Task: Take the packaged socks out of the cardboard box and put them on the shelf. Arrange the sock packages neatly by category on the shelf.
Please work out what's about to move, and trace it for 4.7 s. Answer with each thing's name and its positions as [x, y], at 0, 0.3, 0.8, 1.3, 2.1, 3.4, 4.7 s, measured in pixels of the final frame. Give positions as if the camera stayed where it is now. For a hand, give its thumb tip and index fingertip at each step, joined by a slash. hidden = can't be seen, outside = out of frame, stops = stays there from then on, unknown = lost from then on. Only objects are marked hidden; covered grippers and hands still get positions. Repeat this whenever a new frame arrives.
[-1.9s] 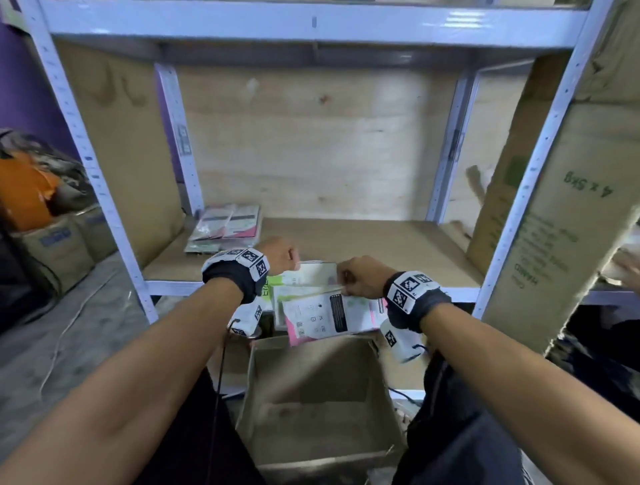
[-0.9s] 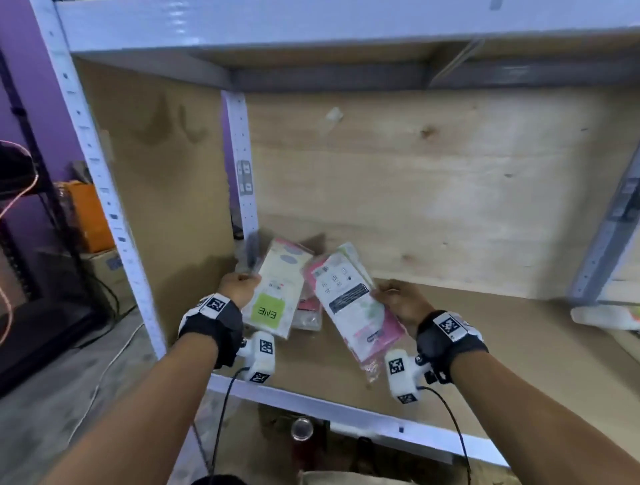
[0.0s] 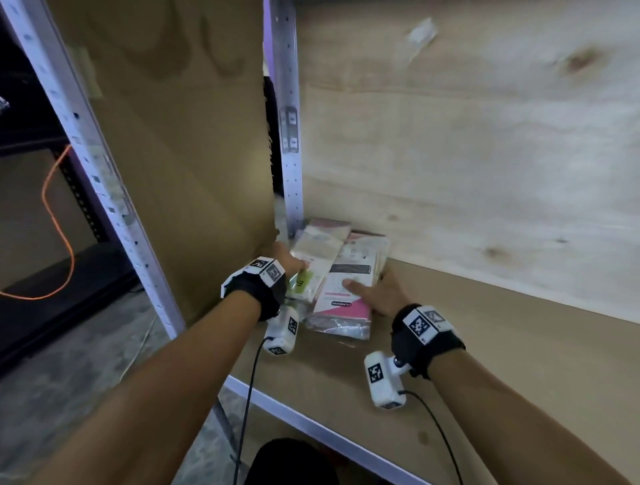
beige stocking package with pink label: [349, 279] [360, 281] [388, 305] [514, 344] [571, 350] [566, 365] [563, 345]
green ENE foot sock package: [316, 260] [320, 255] [326, 249] [298, 259] stops
left hand: [308, 265]/[291, 264] [310, 260]/[293, 262] [329, 258]/[317, 235] [441, 249]/[452, 307] [534, 349]/[537, 343] [471, 285]/[455, 319] [449, 273]/[478, 304]
right hand: [342, 283]/[352, 276] [357, 290]/[375, 292] [399, 305]/[418, 301] [536, 367]/[541, 358] [579, 378]/[583, 355] [633, 366]/[639, 374] outside/[637, 379]

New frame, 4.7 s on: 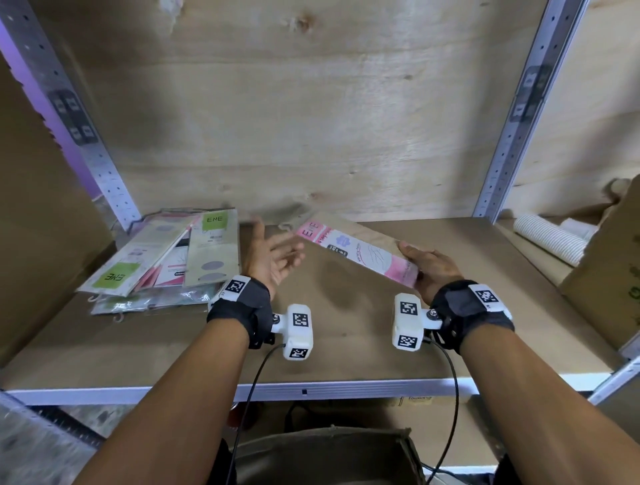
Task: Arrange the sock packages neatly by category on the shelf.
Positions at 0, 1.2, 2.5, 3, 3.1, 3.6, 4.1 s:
beige stocking package with pink label: [353, 245] [367, 269] [465, 254] stops
green ENE foot sock package: [213, 247] [213, 247] [213, 247] [213, 247] [213, 247] [213, 247] [232, 254]
left hand: [262, 217]/[297, 236] [348, 281]/[340, 287] [459, 276]/[459, 269] [416, 266]/[410, 264] [373, 263]/[372, 262] [193, 244]/[193, 245] [201, 241]/[200, 247]
right hand: [397, 248]/[403, 252] [395, 284]/[398, 283] [497, 269]/[494, 267] [479, 249]/[470, 246] [446, 249]/[437, 247] [254, 257]/[261, 259] [244, 260]/[249, 260]

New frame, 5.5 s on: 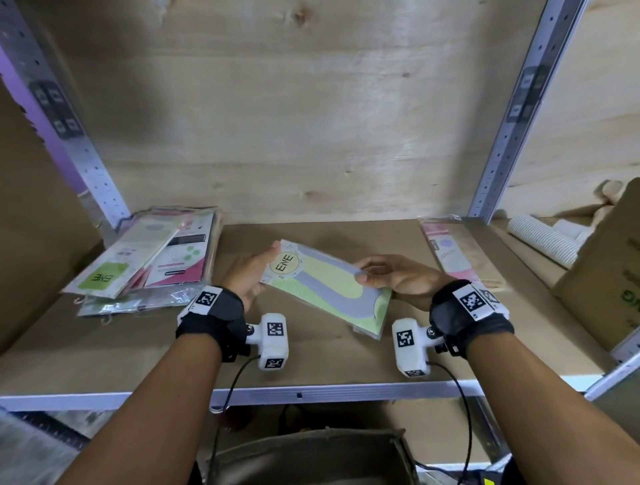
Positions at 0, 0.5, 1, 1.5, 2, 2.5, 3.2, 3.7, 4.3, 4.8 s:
green ENE foot sock package: [125, 256] [125, 256] [125, 256] [125, 256] [125, 256] [125, 256] [143, 230] [104, 260] [131, 262] [131, 262]
green ENE foot sock package: [328, 286] [332, 260] [346, 273] [366, 264] [396, 254] [392, 247] stops
black stocking package with pink label: [183, 249] [183, 249] [183, 249] [183, 249] [183, 249] [183, 249] [172, 246] [197, 258] [317, 240] [332, 280]
left hand: [280, 244]/[288, 258] [342, 285]/[340, 280] [339, 296]/[325, 288] [365, 287]/[355, 281] [396, 274]/[382, 268] [378, 265]/[361, 254] [152, 242]/[153, 240] [165, 254]/[170, 247] [314, 230]/[295, 247] [290, 226]/[289, 228]
right hand: [358, 280]/[353, 275] [352, 268]/[354, 258] [369, 295]/[371, 284] [383, 287]/[392, 265] [410, 277]/[416, 259] [406, 260]/[410, 248] [187, 254]/[210, 264] [228, 264]/[233, 267] [370, 207]/[353, 231] [352, 286]/[344, 284]

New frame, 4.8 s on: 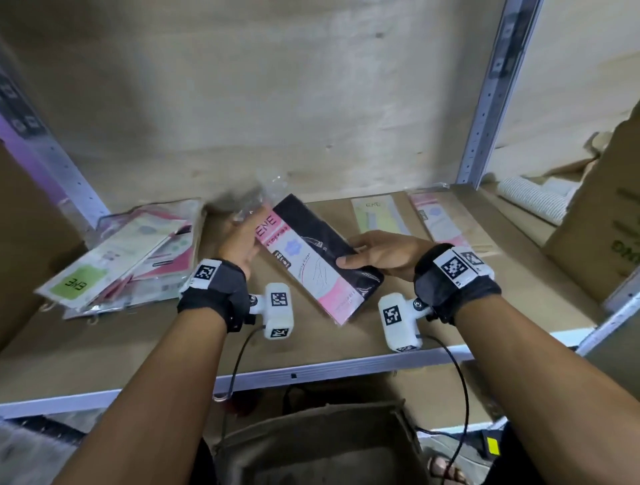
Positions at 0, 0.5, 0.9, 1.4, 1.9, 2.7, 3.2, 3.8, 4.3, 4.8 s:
green ENE foot sock package: [112, 258] [112, 258] [112, 258] [112, 258] [112, 258] [112, 258] [112, 258] [123, 240] [100, 262] [115, 270]
black stocking package with pink label: [317, 259] [326, 262] [316, 257] [315, 252] [329, 220] [315, 240] [316, 241] [318, 255] stops
beige stocking package with pink label: [171, 250] [171, 250] [171, 250] [171, 250] [171, 250] [171, 250] [171, 250] [160, 251] [192, 252] [231, 215]
left hand: [271, 208]/[271, 210] [261, 208]/[256, 240] [253, 204]/[267, 225] [252, 198]/[268, 218] [317, 242]/[314, 250] [308, 271]/[297, 260] [298, 260]/[289, 252] [118, 248]/[121, 252] [154, 259]/[157, 259] [225, 183]/[239, 204]
right hand: [339, 264]/[332, 263] [358, 257]/[361, 254] [353, 254]/[354, 250] [354, 253]/[350, 246] [358, 235]/[358, 230] [334, 263]/[345, 254] [334, 252]/[343, 239] [162, 253]/[194, 255] [217, 260]/[225, 257] [290, 230]/[278, 223]

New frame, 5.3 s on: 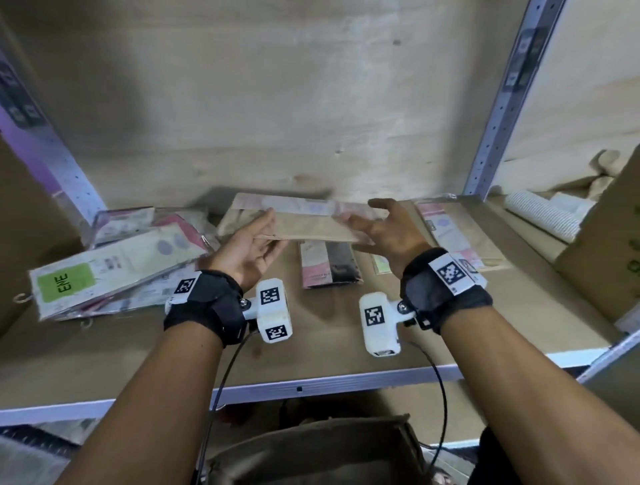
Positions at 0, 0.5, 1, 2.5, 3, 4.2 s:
beige stocking package with pink label: [303, 218] [337, 236] [321, 240] [315, 246] [302, 240] [462, 200]
left hand: [273, 212]/[273, 216] [263, 220]/[267, 235] [265, 244]/[267, 246] [245, 222]/[250, 247] [227, 221]/[230, 229] [437, 233]/[442, 222]
right hand: [340, 215]/[364, 205] [381, 234]/[397, 199] [376, 212]/[382, 207] [373, 231]/[377, 232] [359, 233]/[358, 230] [473, 235]/[482, 220]

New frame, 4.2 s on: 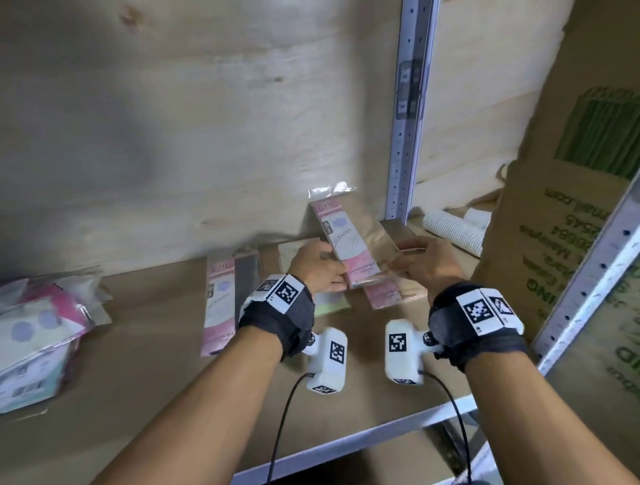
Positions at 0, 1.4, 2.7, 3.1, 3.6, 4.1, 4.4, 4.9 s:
green ENE foot sock package: [22, 335] hidden [105, 314] [137, 316] [205, 295] [224, 271] [240, 265] [258, 313]
beige stocking package with pink label: [354, 237] [375, 265] [388, 251] stops
left hand: [348, 269]/[350, 257] [375, 290]/[370, 277] outside outside [29, 307]/[80, 352] [111, 289]/[137, 305] [139, 308]/[144, 299] [134, 283]/[141, 286]
right hand: [386, 266]/[392, 249] [416, 284]/[416, 264] [29, 324]/[82, 300] [83, 335]/[114, 325] [144, 278]/[146, 260] [145, 314]/[135, 297] [200, 286]/[210, 276] [248, 328]/[251, 321]

